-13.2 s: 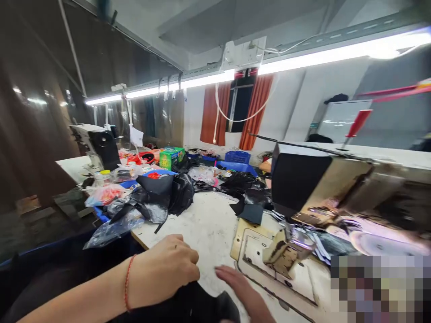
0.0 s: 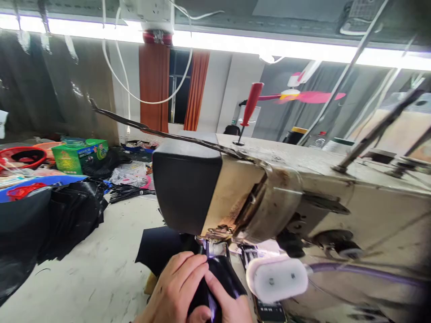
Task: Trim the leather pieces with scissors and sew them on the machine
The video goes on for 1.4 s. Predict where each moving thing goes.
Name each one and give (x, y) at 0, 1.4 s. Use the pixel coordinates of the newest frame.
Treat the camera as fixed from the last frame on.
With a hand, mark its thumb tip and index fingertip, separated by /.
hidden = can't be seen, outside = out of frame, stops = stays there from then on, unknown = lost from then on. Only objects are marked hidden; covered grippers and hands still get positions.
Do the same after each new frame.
left hand: outside/(207, 267) (206, 306)/(212, 260)

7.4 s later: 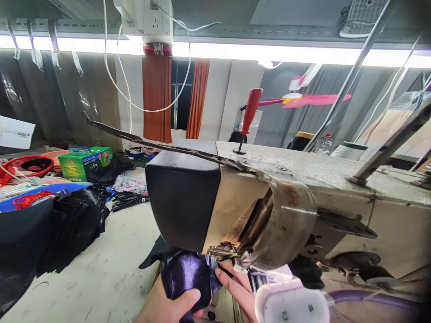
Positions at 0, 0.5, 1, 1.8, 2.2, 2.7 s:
black leather shoe piece: hidden (188, 268) (185, 266) (184, 263) (172, 276) (172, 278)

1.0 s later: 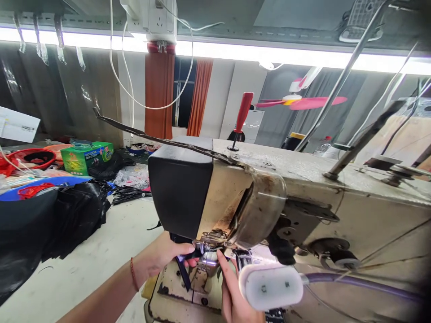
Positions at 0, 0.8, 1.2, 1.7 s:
black leather shoe piece: (182, 253) (180, 250) (169, 261) (169, 263)
left hand: (202, 249)/(197, 250) (189, 238)/(187, 239) (178, 279)/(164, 295) (175, 265)/(182, 268)
right hand: (225, 278)/(220, 259) (199, 299)/(195, 282) (189, 315)/(179, 291) (188, 283)/(183, 301)

